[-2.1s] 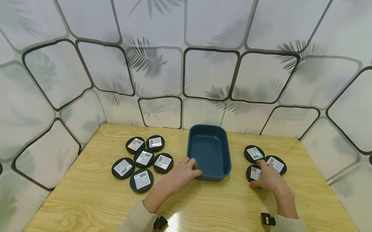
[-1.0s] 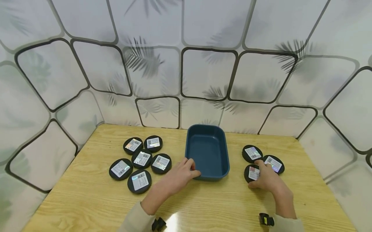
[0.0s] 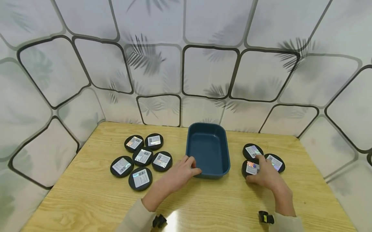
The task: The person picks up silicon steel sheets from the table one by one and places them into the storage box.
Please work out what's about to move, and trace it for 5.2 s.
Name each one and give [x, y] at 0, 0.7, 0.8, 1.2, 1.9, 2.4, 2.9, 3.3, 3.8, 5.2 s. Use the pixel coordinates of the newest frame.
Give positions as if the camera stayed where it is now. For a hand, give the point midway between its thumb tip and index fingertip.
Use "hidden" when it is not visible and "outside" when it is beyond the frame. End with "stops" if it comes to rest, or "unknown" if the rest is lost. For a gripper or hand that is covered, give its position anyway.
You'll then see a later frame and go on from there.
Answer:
black round steel disc with label: [252, 169] [253, 162] [253, 161] [252, 155] [246, 153] [238, 153] [230, 153] [222, 153] [214, 154] [205, 157]
right hand: [251, 167] [253, 159] [253, 158] [253, 153] [246, 150] [238, 151] [229, 153] [221, 152] [213, 153] [203, 154]

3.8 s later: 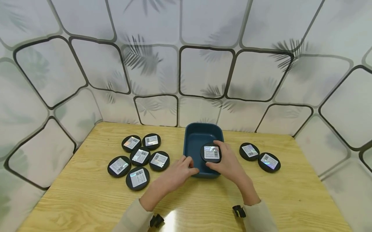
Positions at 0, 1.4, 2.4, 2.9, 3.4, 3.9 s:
black round steel disc with label: [211, 153] [202, 157] [200, 159] [200, 159] [199, 162] [198, 163]
right hand: [210, 152] [200, 153] [199, 157] stops

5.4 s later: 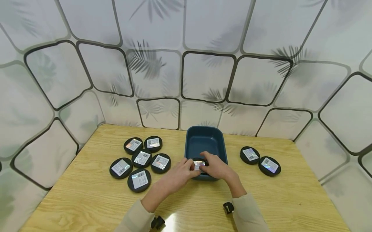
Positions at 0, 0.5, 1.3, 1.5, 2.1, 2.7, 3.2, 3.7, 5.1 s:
right hand: [199, 160] [200, 160] [202, 160] [203, 160] [205, 159] [206, 158] [210, 156] [212, 155] [217, 153]

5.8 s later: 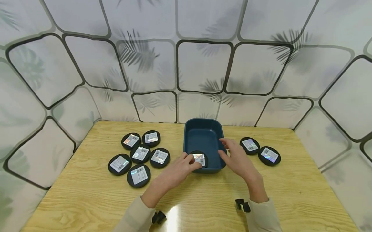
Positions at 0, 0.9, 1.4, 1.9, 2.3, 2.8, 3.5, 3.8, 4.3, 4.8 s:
right hand: [219, 145] [231, 143] [236, 143] [251, 146] [265, 150] [270, 153] stops

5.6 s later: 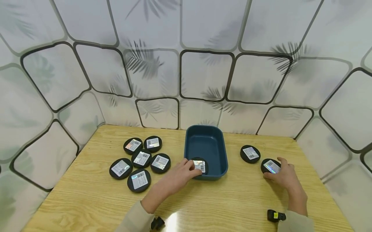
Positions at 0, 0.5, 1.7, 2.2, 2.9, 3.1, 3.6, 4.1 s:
black round steel disc with label: [271, 168] [272, 166] [263, 159] [257, 157] [248, 155] [245, 155] [241, 154] [236, 154]
right hand: [271, 165] [272, 164] [263, 158] [258, 157] [247, 155] [244, 155] [241, 153] [236, 153]

